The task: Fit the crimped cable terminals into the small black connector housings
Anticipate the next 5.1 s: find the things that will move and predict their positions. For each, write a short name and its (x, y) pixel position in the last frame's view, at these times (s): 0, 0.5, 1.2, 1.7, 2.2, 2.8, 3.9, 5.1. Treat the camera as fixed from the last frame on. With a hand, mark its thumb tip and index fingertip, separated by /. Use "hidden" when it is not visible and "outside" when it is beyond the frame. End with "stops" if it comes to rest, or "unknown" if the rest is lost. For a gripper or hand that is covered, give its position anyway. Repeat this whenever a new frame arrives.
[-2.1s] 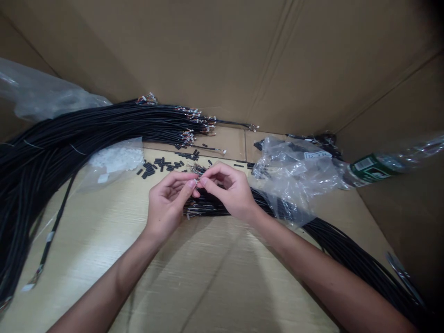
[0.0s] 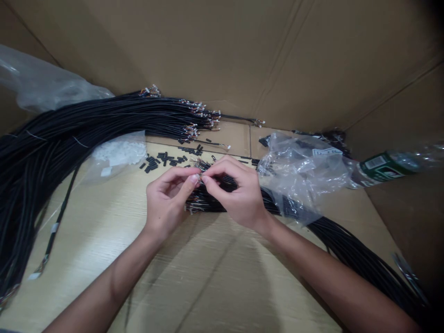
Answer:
right hand: (207, 178)/(206, 182) (204, 179)/(204, 181) (206, 173)/(210, 172) stops

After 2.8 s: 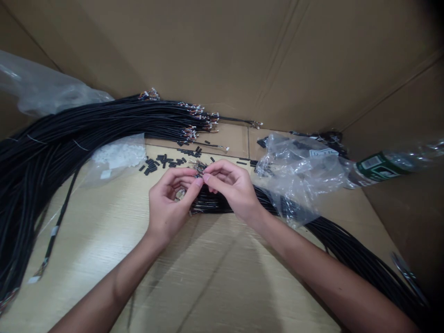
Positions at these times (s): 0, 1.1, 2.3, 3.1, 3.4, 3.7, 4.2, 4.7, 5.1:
left hand: (204, 181)/(195, 174) (202, 180)/(193, 172) (202, 180)/(198, 179) (204, 182)/(198, 175) (200, 177)/(196, 177) (199, 176)/(196, 174) (200, 179)/(198, 181) (204, 179)/(200, 180) (201, 180)/(202, 180)
right hand: (200, 180)/(206, 174) (201, 176)/(203, 174) (200, 179)/(205, 176) (197, 185)/(204, 181) (199, 183)/(202, 180) (200, 184)/(200, 187) (202, 174)/(206, 178) (200, 179)/(205, 181) (206, 174)/(210, 176)

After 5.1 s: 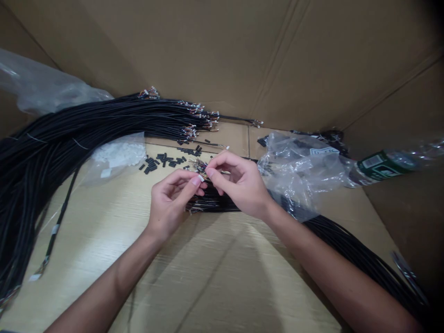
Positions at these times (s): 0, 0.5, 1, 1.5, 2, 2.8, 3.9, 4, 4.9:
left hand: (201, 179)/(202, 179) (198, 181)/(199, 182) (197, 183)/(198, 183) (197, 183)/(197, 184) (197, 182)/(197, 186) (200, 179)/(198, 185) (200, 179)/(196, 186) (198, 179)/(196, 186) (203, 179)/(200, 177)
right hand: (206, 172)/(210, 175) (207, 180)/(207, 182) (207, 180)/(207, 184) (208, 181)/(206, 187) (209, 181)/(204, 192) (212, 179)/(208, 185) (205, 177)/(207, 176) (204, 176)/(207, 171) (199, 179)/(205, 178)

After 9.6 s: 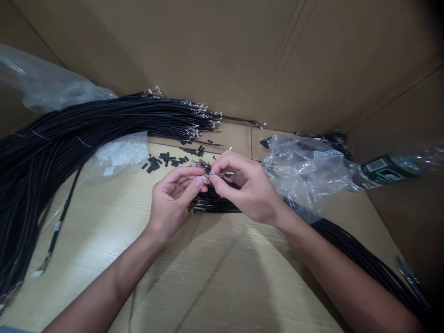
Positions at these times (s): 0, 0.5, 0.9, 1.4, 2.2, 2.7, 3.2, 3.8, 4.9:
left hand: (204, 181)/(203, 173) (205, 180)/(205, 183) (204, 180)/(205, 183) (206, 179)/(205, 186) (205, 179)/(201, 183) (203, 178)/(202, 183) (204, 178)/(203, 180) (203, 181)/(200, 177) (204, 182)/(200, 181)

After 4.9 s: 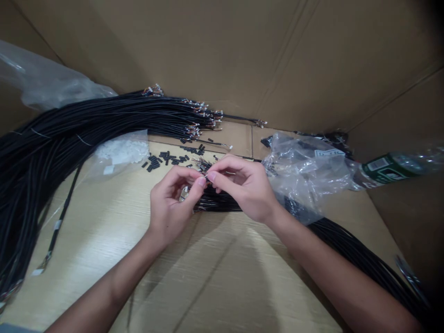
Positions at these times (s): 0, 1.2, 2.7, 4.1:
right hand: (206, 178)/(210, 178) (211, 182)/(216, 189) (213, 186)/(216, 192) (210, 181)/(211, 185)

